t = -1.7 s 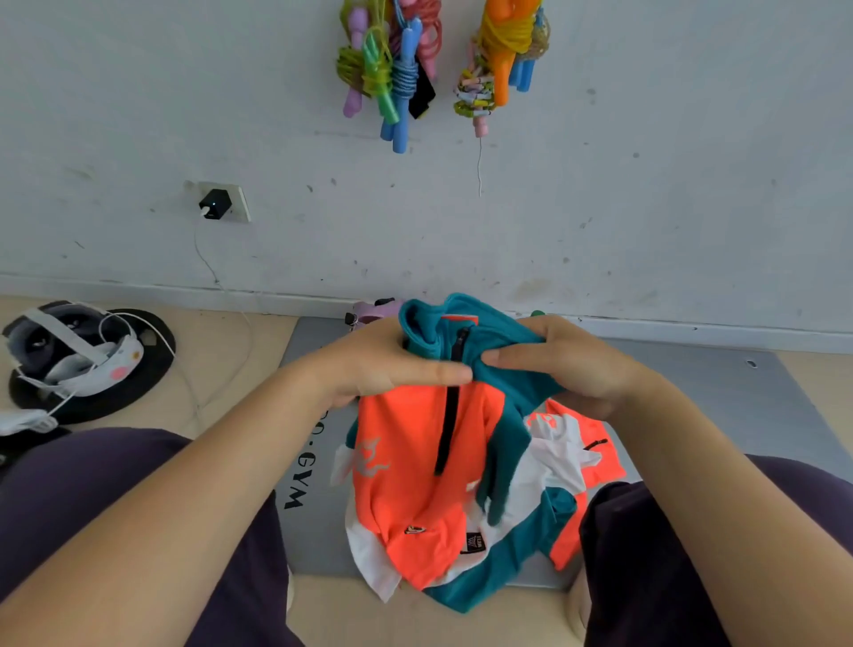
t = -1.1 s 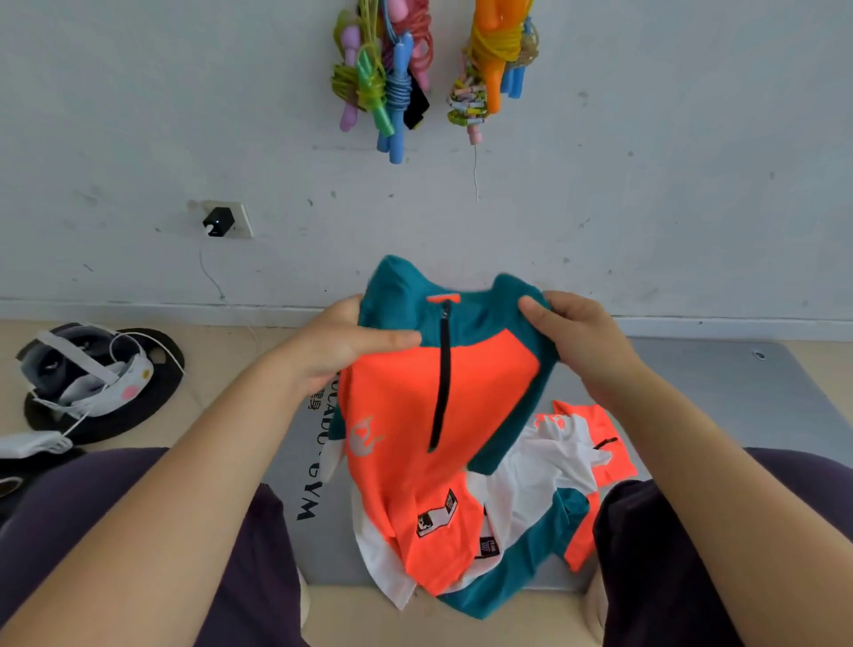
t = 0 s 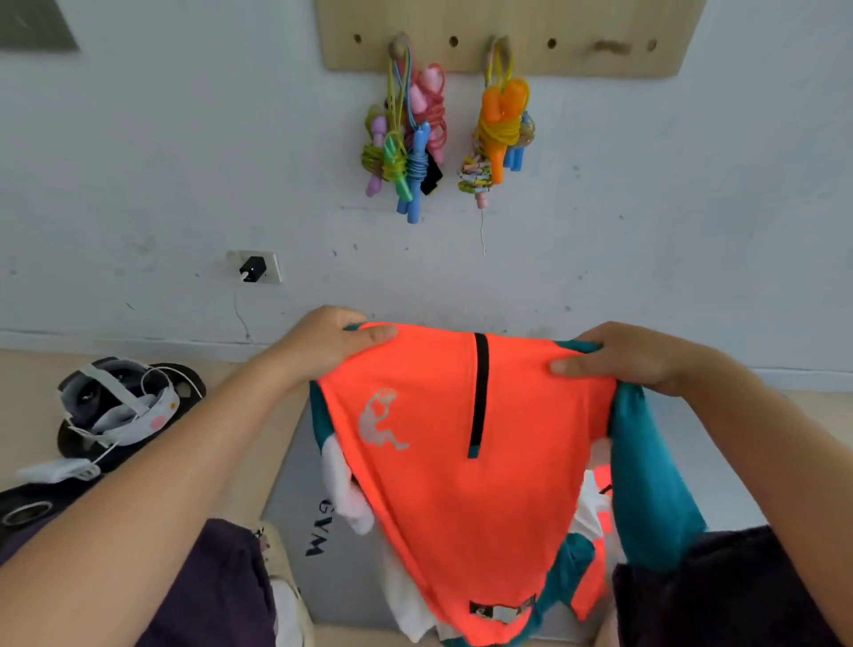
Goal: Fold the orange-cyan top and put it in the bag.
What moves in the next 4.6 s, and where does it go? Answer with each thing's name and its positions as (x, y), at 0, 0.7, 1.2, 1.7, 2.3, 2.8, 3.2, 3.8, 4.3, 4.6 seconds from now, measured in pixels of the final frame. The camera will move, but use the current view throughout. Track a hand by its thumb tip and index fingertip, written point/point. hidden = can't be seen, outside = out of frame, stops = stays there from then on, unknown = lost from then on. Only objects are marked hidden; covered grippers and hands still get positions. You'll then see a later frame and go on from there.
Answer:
orange top with teal sleeves: (477, 474) (491, 456) (471, 485) (447, 572) (454, 569) (453, 570) (453, 572) (440, 567) (435, 556) (439, 543)
left hand: (395, 329)/(359, 350) (349, 271)/(281, 308) (392, 312)/(375, 327) (400, 481)/(382, 490) (376, 511)/(361, 509) (363, 532)/(362, 544) (358, 530)/(358, 541) (338, 524)/(329, 529) (341, 518)/(335, 529) (349, 498)/(347, 507)
right hand: (549, 371)/(552, 382) (641, 297)/(602, 314) (535, 312)/(550, 335) (482, 475)/(494, 482) (532, 500)/(541, 507) (520, 516)/(525, 531) (519, 533)/(510, 538) (532, 515)/(533, 499) (524, 504)/(528, 501) (525, 489)/(525, 492)

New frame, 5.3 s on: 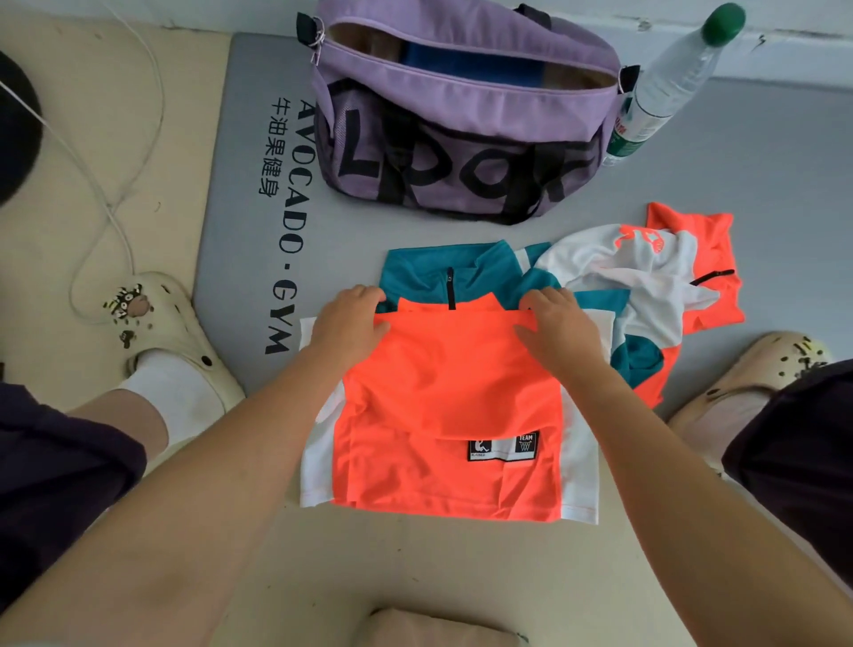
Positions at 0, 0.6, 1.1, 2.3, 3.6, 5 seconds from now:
orange top with teal sleeves: (450, 380) (450, 384) (464, 231) (452, 339) (451, 345) (454, 338)
left hand: (389, 320)/(383, 297) (384, 330)/(366, 329) (332, 119)/(263, 123) (384, 342)/(369, 294) (395, 266)/(384, 268) (450, 344)/(450, 295)
right hand: (523, 322)/(530, 310) (529, 326)/(551, 323) (637, 110)/(695, 117) (561, 335)/(615, 306) (553, 286)/(561, 291) (520, 296)/(548, 255)

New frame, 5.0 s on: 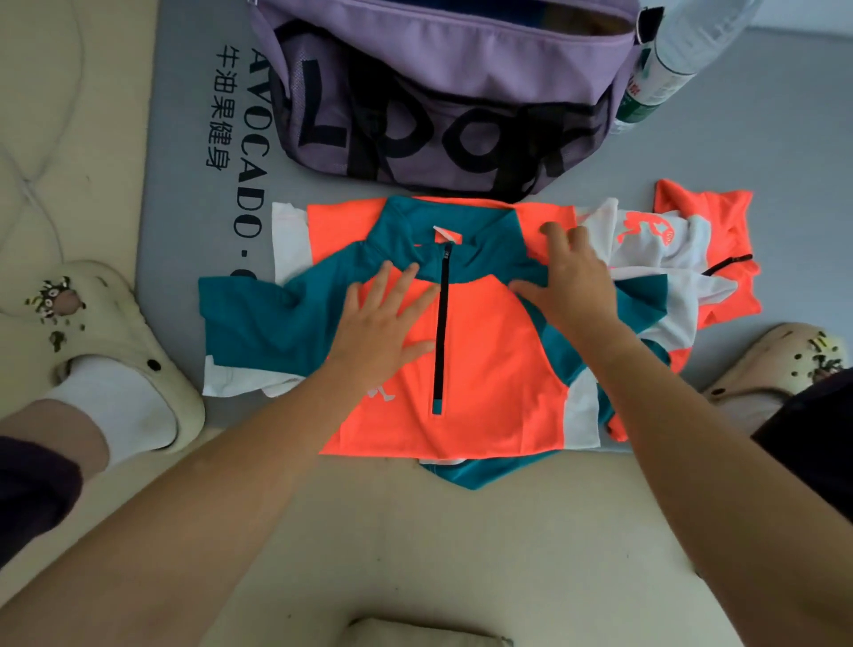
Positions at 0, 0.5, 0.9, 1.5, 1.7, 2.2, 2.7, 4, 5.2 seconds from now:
left hand: (432, 341)/(433, 285) (470, 362)/(466, 300) (339, 426)/(312, 431) (333, 436)/(335, 436) (344, 431)/(345, 455) (491, 377)/(479, 323) (529, 367)/(513, 346) (453, 375)/(454, 348) (478, 244)/(466, 243)
right hand: (511, 286)/(543, 240) (677, 277)/(690, 281) (568, 407)/(596, 420) (559, 434)/(567, 447) (580, 444)/(590, 453) (634, 313)/(653, 303) (631, 328)/(658, 333) (550, 428)/(589, 442) (553, 264)/(561, 265)

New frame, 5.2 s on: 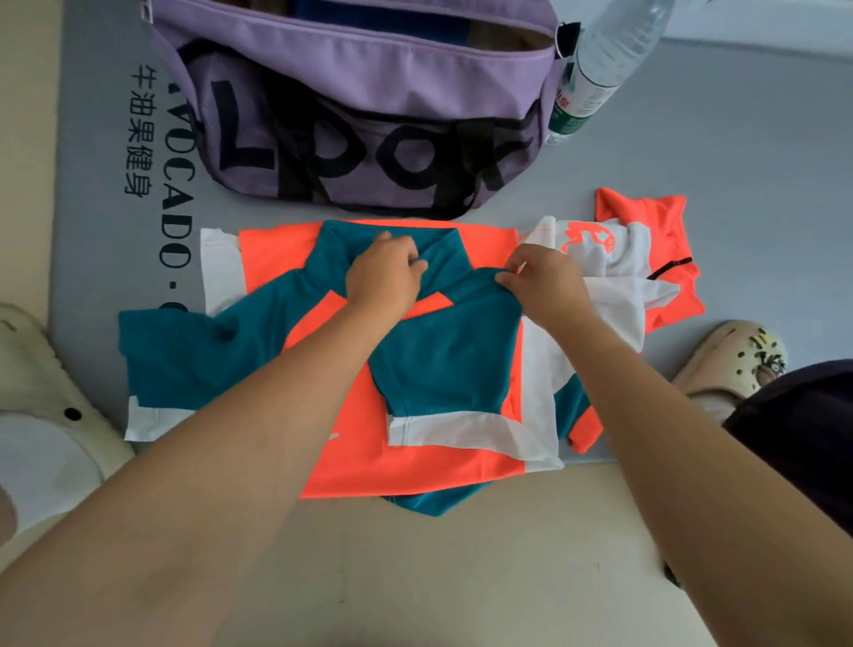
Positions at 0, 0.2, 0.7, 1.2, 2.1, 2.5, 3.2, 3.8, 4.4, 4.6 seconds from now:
orange top with teal sleeves: (373, 360) (371, 358) (367, 359) (367, 360) (374, 360) (357, 372) (376, 355) (380, 353) (379, 362) (377, 362)
left hand: (423, 261)/(412, 261) (420, 274)/(405, 267) (404, 368)/(372, 408) (404, 405)/(388, 428) (177, 354)/(137, 350) (257, 385)/(250, 386) (248, 301)/(248, 296) (268, 391)/(254, 401) (393, 402)/(369, 407) (395, 402)/(372, 424)
right hand: (501, 277)/(508, 278) (517, 258)/(526, 268) (497, 309)/(522, 328) (512, 432)/(535, 452) (334, 382)/(347, 329) (300, 325)/(292, 364) (397, 356)/(400, 359) (378, 359)/(392, 375) (499, 359)/(511, 355) (431, 325)/(428, 303)

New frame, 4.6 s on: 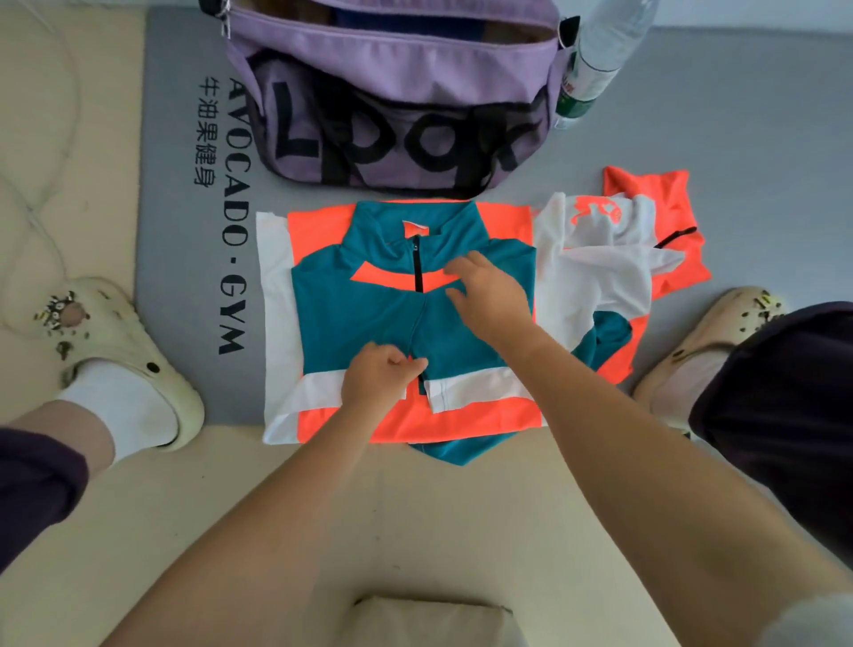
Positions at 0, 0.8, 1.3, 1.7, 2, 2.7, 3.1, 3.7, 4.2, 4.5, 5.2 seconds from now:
orange top with teal sleeves: (407, 323) (407, 320) (407, 322) (404, 325) (397, 320) (355, 320) (328, 326) (343, 317) (343, 317) (339, 320) (351, 311)
left hand: (423, 359)/(403, 378) (471, 380)/(458, 345) (497, 382)/(492, 394) (516, 367)/(508, 372) (491, 363)/(483, 369) (347, 342)/(349, 346) (287, 361)/(278, 374) (287, 357)/(276, 386) (307, 406)/(290, 445) (266, 394)/(261, 408) (257, 251)/(248, 246)
right hand: (454, 288)/(451, 270) (525, 354)/(563, 359) (534, 404)/(558, 413) (526, 380)/(523, 385) (518, 258)/(530, 275) (336, 249)/(351, 243) (293, 260)/(309, 255) (399, 299)/(415, 311) (408, 370)/(434, 376) (425, 370)/(457, 372) (401, 198)/(412, 212)

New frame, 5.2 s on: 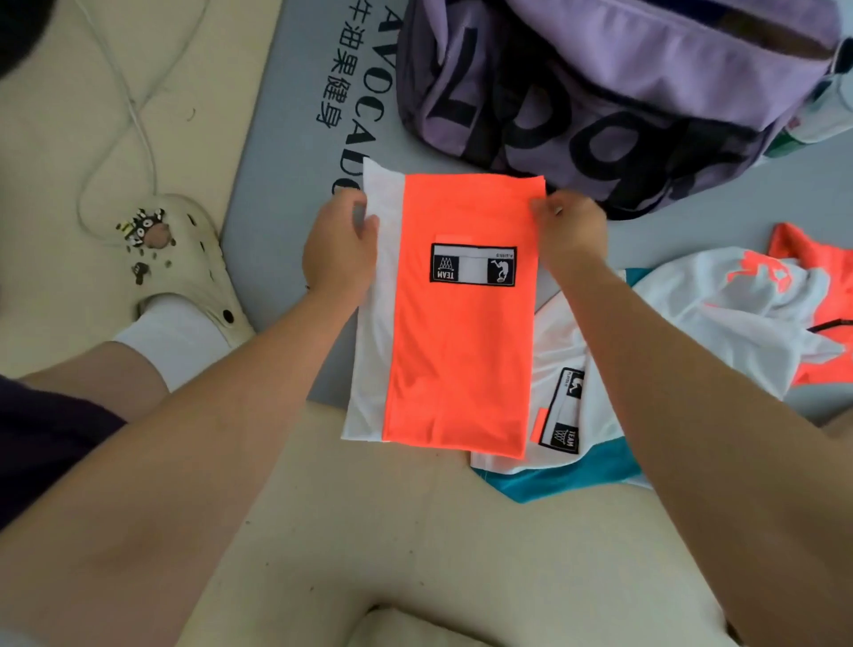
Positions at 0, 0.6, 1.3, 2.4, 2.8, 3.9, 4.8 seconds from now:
orange top with teal sleeves: (450, 310) (447, 312) (454, 313) (452, 316) (448, 314) (471, 293) (477, 288)
left hand: (371, 218)/(360, 208) (391, 297)/(358, 254) (416, 302)/(394, 321) (383, 312)/(384, 266) (373, 307)/(378, 274) (398, 248)/(383, 232) (437, 329)/(451, 357)
right hand: (543, 199)/(548, 218) (487, 272)/(506, 227) (515, 308)/(533, 312) (521, 325)/(551, 306) (521, 337)/(521, 291) (549, 244)/(554, 246) (535, 340)/(552, 357)

